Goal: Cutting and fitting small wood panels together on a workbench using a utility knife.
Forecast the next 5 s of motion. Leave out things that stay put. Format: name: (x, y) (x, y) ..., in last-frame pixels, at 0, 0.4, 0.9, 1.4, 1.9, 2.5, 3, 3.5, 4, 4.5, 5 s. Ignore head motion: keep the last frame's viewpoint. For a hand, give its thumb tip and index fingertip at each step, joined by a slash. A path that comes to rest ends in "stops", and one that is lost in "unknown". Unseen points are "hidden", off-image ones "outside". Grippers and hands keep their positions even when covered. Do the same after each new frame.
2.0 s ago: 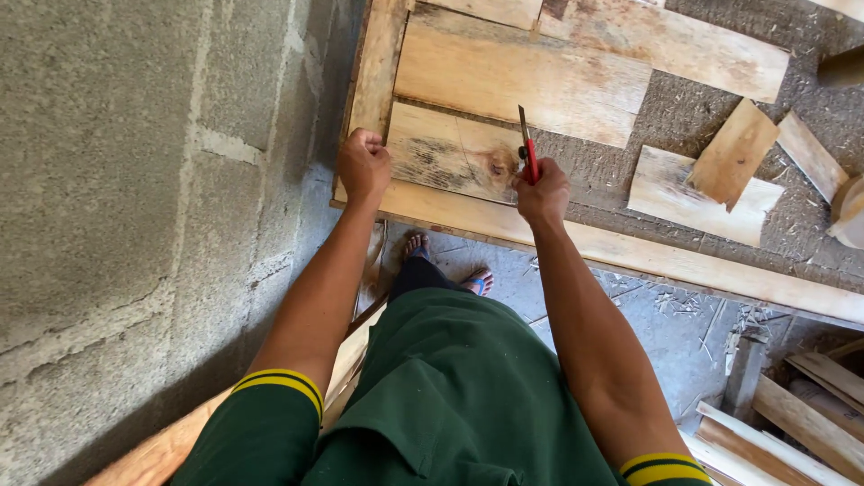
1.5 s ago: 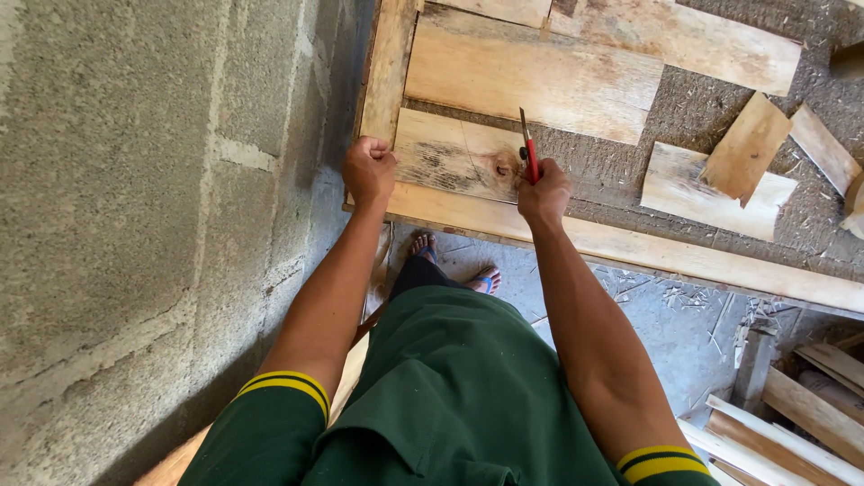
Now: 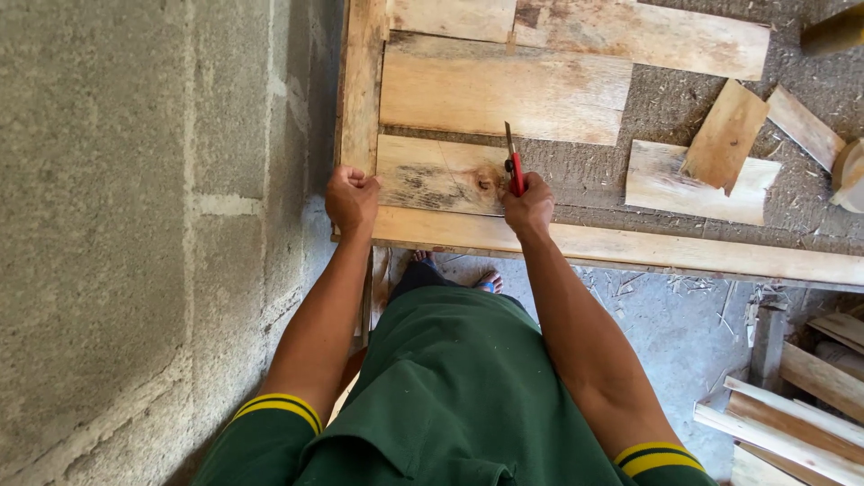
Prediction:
red utility knife: (514, 167) (522, 175) (528, 189) (562, 197) (572, 201) (581, 198) stops
left hand: (380, 178)/(361, 177) (385, 175)/(368, 173) (468, 191)/(456, 187) (591, 237)/(577, 222) (626, 228)/(609, 227) (618, 212)/(602, 222) (629, 206)/(607, 225) (646, 207)/(613, 224) (649, 210)/(615, 221) stops
right hand: (500, 192)/(514, 187) (510, 195)/(524, 195) (545, 199)/(551, 195) (607, 229)/(615, 211) (630, 225)/(634, 215) (702, 233)/(708, 221) (758, 250)/(789, 229) (756, 255)/(797, 234) (739, 262)/(779, 241) (722, 275)/(772, 242) (755, 282)/(771, 247)

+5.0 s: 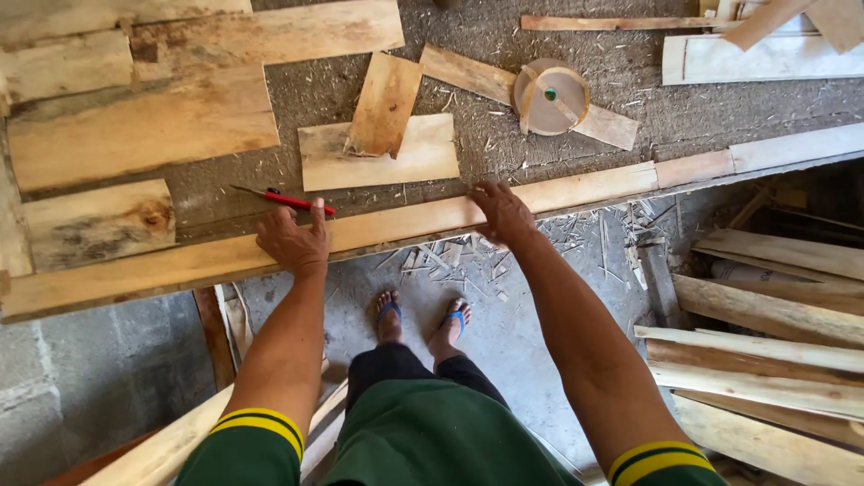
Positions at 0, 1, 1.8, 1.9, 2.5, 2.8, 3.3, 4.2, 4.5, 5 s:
left hand: (320, 198)/(294, 215) (324, 201)/(296, 214) (328, 207)/(296, 220) (329, 207)/(296, 219) (337, 212)/(309, 225) (335, 213)/(313, 226) (369, 306)/(331, 306) (415, 288)/(375, 271) (408, 292)/(366, 264) (423, 292)/(372, 264)
right hand: (475, 231)/(469, 193) (466, 183)/(472, 180) (469, 187)/(474, 185) (472, 188)/(477, 184) (487, 186)/(491, 184) (492, 190)/(496, 187) (491, 199)/(497, 193) (438, 254)/(442, 203) (440, 246)/(440, 199) (451, 261)/(444, 205)

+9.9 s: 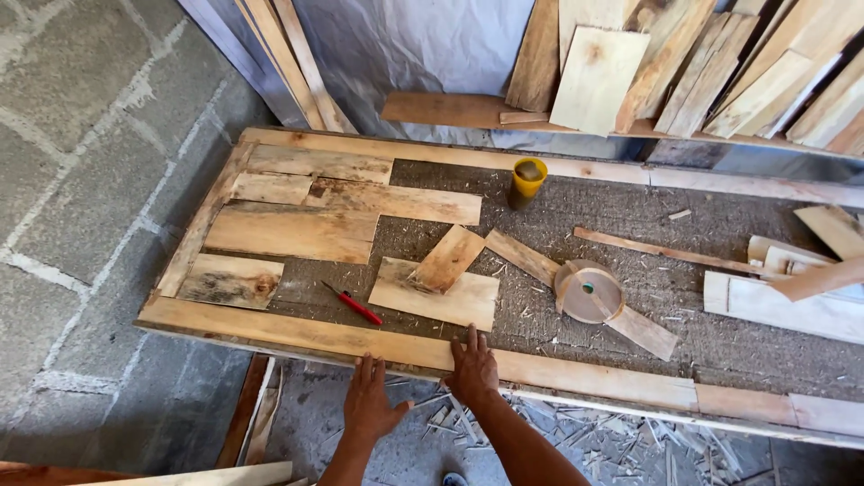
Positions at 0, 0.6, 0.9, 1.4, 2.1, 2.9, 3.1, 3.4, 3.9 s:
left hand: (411, 403)/(377, 356) (417, 404)/(378, 361) (417, 404)/(378, 360) (421, 402)/(380, 360) (421, 397)/(378, 360) (419, 393)/(379, 359) (408, 378)/(384, 367) (410, 370)/(385, 367) (408, 365)/(383, 364)

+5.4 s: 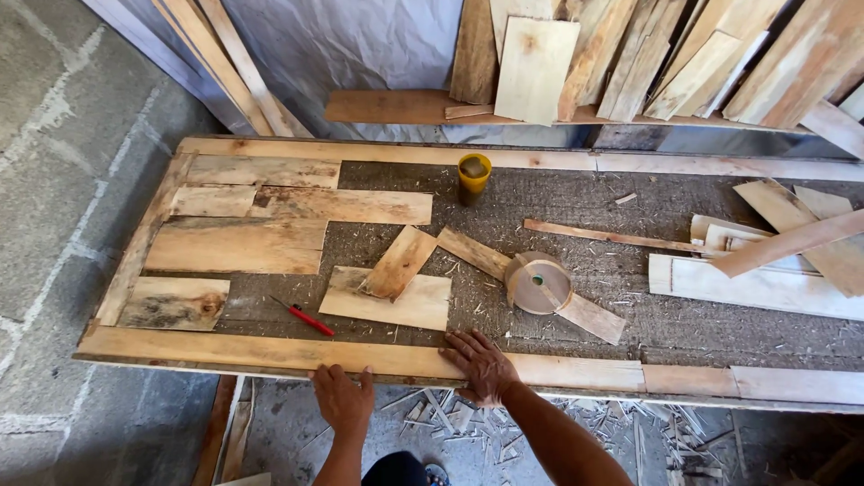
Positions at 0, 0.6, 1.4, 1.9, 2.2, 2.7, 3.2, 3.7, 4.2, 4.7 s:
left hand: (369, 368)/(339, 370) (374, 370)/(339, 369) (372, 366)/(338, 366) (372, 367)/(338, 363) (373, 371)/(339, 367) (373, 368)/(340, 363) (354, 367)/(334, 367) (341, 381)/(329, 367) (343, 385)/(333, 371) (344, 376)/(339, 365)

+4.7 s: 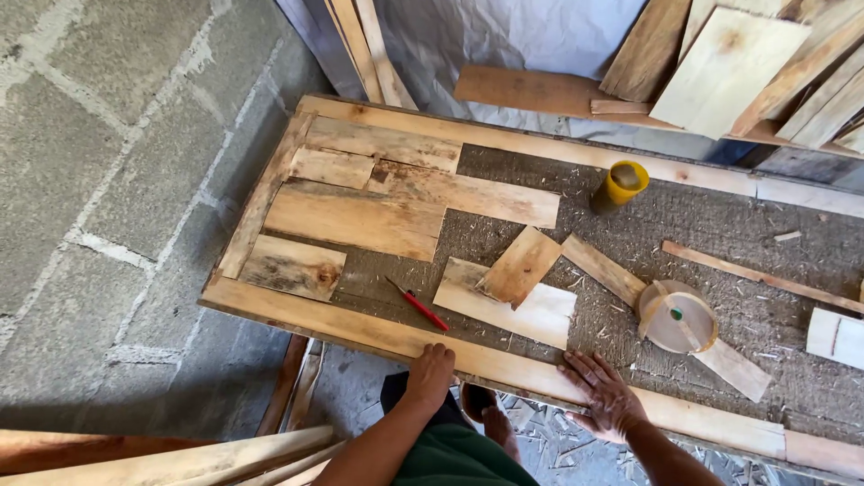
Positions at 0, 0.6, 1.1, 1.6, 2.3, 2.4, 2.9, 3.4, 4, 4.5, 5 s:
red utility knife: (421, 306) (418, 312) (425, 304) (426, 297) (531, 271) (532, 273) (510, 267) (486, 258) stops
small tan wood panel with jagged end: (520, 266) (520, 266) (520, 266) (520, 266) (516, 268) (517, 269) (488, 262) (463, 259) stops
left hand: (451, 375)/(447, 362) (446, 361)/(424, 306) (419, 339)/(421, 312) (414, 348)/(401, 303) (420, 345)/(414, 302) (420, 344)/(414, 303) (419, 348)/(416, 308) (422, 286)/(423, 286) (437, 248)/(439, 225) stops
right hand: (562, 412)/(558, 363) (564, 419)/(555, 368) (474, 371)/(476, 353) (409, 306)/(434, 298) (494, 286)/(543, 284) (496, 288)/(538, 289) (484, 280)/(494, 283) (467, 273)/(483, 279) (465, 272)/(481, 276) (462, 271)/(478, 267) (462, 269)/(478, 267)

